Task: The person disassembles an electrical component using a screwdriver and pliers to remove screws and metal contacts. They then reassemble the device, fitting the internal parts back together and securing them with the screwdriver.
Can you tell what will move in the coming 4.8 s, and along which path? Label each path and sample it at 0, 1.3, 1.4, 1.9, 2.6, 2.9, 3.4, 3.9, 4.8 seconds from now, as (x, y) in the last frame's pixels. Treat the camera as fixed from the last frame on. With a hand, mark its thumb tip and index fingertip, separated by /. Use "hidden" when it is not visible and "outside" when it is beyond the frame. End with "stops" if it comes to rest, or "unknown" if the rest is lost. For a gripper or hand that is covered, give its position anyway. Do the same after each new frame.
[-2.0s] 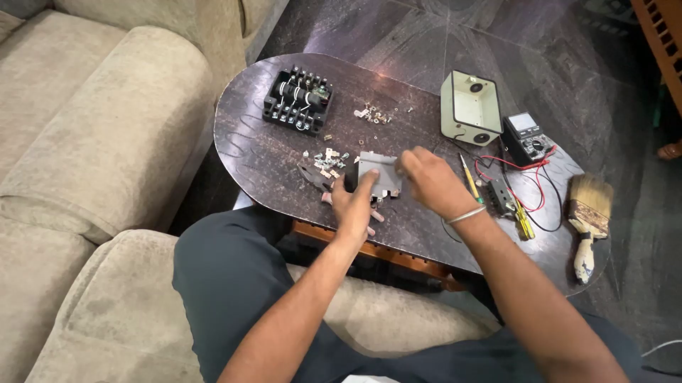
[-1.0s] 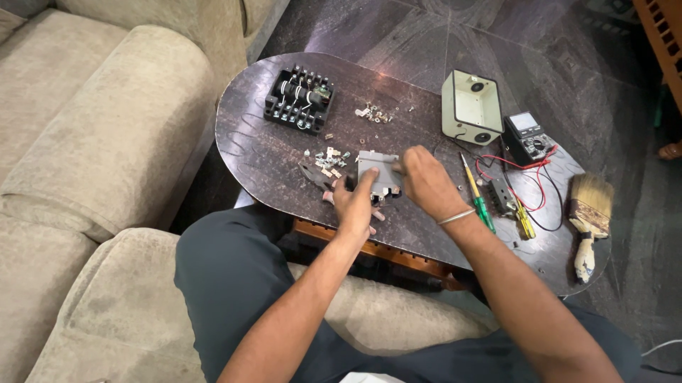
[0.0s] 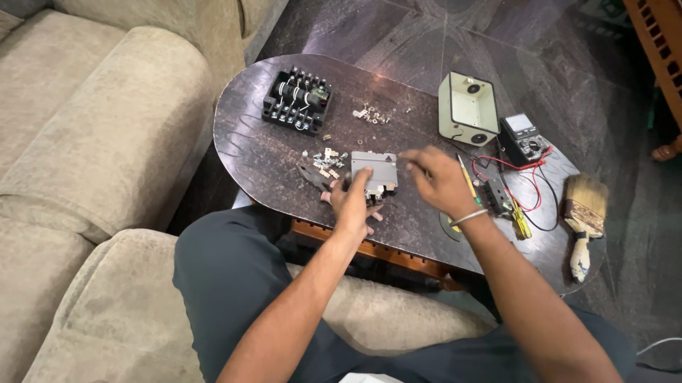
grey and black contactor block: (374, 173) (374, 174) (374, 173) (370, 171) (337, 159) (328, 156) (332, 159) (340, 159) (340, 159)
left hand: (367, 170)/(362, 174) (367, 170)/(358, 175) (366, 171)/(358, 175) (362, 168)/(354, 173) (328, 156)/(328, 160) (319, 154)/(321, 161) (322, 156)/(322, 161) (332, 159)/(327, 158) (332, 160)/(328, 161)
right hand: (412, 168)/(404, 155) (402, 175)/(398, 166) (402, 173)/(400, 165) (431, 163)/(429, 154) (399, 167)/(402, 163) (386, 143)/(388, 138) (379, 143)/(384, 141) (371, 166)/(368, 168) (382, 157)/(377, 151)

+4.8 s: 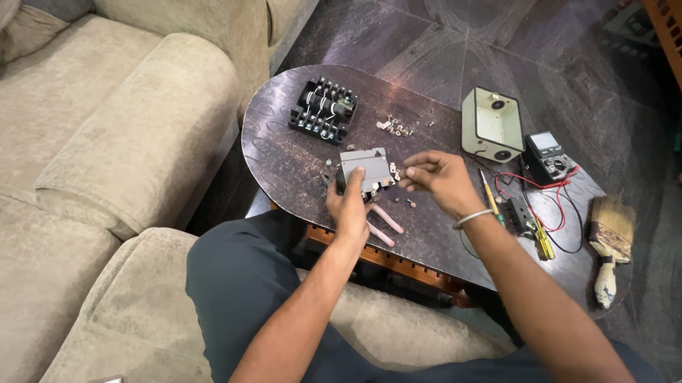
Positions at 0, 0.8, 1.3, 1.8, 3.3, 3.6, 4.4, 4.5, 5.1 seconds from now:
grey and black contactor block: (365, 170) (367, 171) (368, 171) (369, 171) (385, 184) stops
green-handled screwdriver with yellow shaft: (492, 202) (492, 202) (492, 202) (492, 202) (555, 220) (535, 224) (468, 221) stops
left hand: (358, 171)/(353, 171) (359, 171)/(354, 171) (360, 170)/(353, 170) (363, 169)/(354, 168) (377, 180)/(373, 182) (377, 181)/(375, 182) stops
right hand: (409, 170)/(404, 165) (395, 181)/(394, 174) (397, 183)/(393, 177) (396, 183)/(395, 174) (605, 202)/(609, 185) (587, 176)/(556, 166) (464, 203)/(454, 195) (463, 205)/(454, 199) (443, 214)/(456, 203)

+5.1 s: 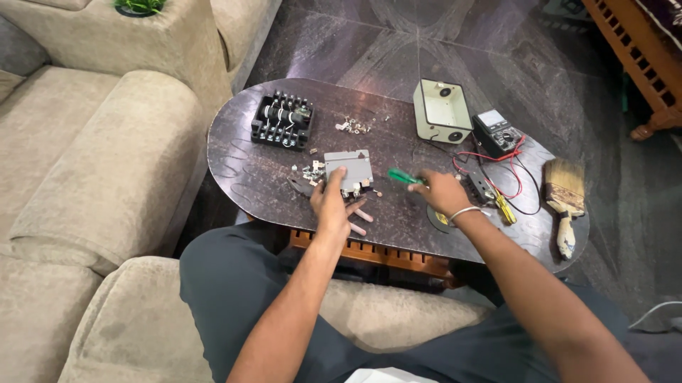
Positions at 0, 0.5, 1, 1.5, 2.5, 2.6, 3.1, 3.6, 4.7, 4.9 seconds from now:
grey and black contactor block: (348, 171) (349, 167) (349, 170) (341, 170) (334, 165) (334, 166) (336, 168) (336, 167) (344, 160) (343, 160)
green-handled screwdriver with yellow shaft: (426, 186) (418, 193) (398, 183) (405, 179) (397, 194) (397, 194) (383, 194) (386, 184) (439, 120) (436, 113)
left hand: (341, 170)/(340, 173) (340, 167)/(342, 170) (338, 165)/(351, 172) (329, 164)/(342, 170) (320, 162)/(338, 166) (320, 163)/(336, 166) (325, 165)/(336, 168) (324, 162)/(337, 167) (337, 158)/(331, 157) (337, 158)/(330, 157)
right hand: (408, 189)/(419, 177) (414, 200)/(412, 190) (392, 196)/(390, 187) (388, 197)/(414, 182) (469, 173)/(457, 194) (466, 172)/(453, 194) (437, 174)/(423, 196) (369, 178)/(373, 168) (470, 98)/(478, 79) (473, 89)/(483, 75)

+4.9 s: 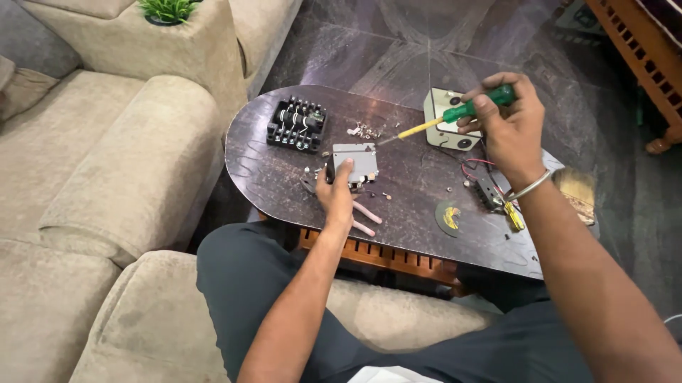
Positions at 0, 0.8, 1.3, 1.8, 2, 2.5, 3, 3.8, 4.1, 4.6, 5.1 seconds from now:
green-handled screwdriver with yellow shaft: (443, 119) (440, 125) (416, 145) (419, 132) (421, 132) (422, 131) (423, 129) (416, 137) (423, 131) stops
right hand: (479, 96)/(489, 83) (472, 103)/(482, 90) (434, 137)/(444, 130) (444, 114)/(455, 102) (450, 110)/(477, 124) (447, 100)/(470, 103) (449, 103)/(470, 96) (441, 116)/(435, 109) (448, 109)/(460, 100) (458, 111)/(458, 96) (452, 106)/(472, 93)

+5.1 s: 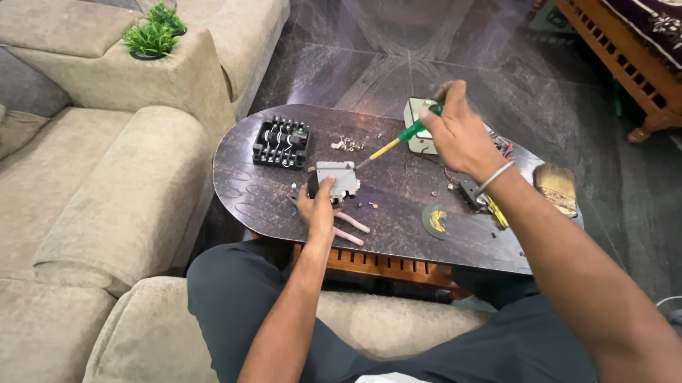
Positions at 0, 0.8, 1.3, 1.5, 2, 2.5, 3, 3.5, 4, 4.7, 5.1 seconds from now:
green-handled screwdriver with yellow shaft: (401, 138) (408, 144) (412, 145) (405, 144) (406, 145) (404, 145) (403, 145) (405, 144) (409, 141) (410, 147) (416, 153)
right hand: (421, 111)/(439, 98) (433, 114)/(451, 116) (441, 110)/(465, 117) (432, 129)/(443, 117) (433, 121)/(442, 109) (433, 124)/(442, 111) (429, 121)/(428, 119) (425, 128)/(440, 120) (434, 118)/(455, 118) (440, 128)/(452, 114) (445, 125)/(461, 130)

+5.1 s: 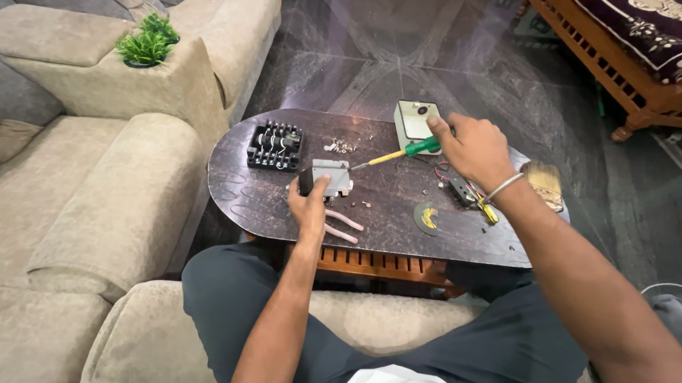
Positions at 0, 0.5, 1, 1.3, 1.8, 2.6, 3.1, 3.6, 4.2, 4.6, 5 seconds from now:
grey and black contactor block: (327, 179) (328, 177) (327, 176) (323, 178) (326, 177) (328, 178) (308, 166) stops
green-handled screwdriver with yellow shaft: (406, 152) (403, 149) (399, 144) (398, 151) (408, 159) (409, 174) (411, 179) (403, 177) (394, 177) (400, 170) (401, 171)
left hand: (324, 177)/(310, 173) (327, 176)/(307, 170) (325, 175)/(308, 170) (322, 176)/(308, 171) (328, 175)/(314, 167) (334, 179)/(314, 167) (304, 165)/(296, 160) (304, 166)/(295, 158) (307, 166)/(295, 160) (305, 166)/(298, 159) (303, 168)/(305, 166)
right hand: (433, 124)/(449, 129) (421, 132)/(443, 145) (418, 124)/(440, 120) (413, 154)/(434, 132) (421, 150)/(443, 155) (410, 179)/(431, 176) (412, 188)/(431, 184) (405, 186)/(423, 180) (397, 188)/(412, 177) (402, 183)/(419, 169) (401, 181)/(422, 171)

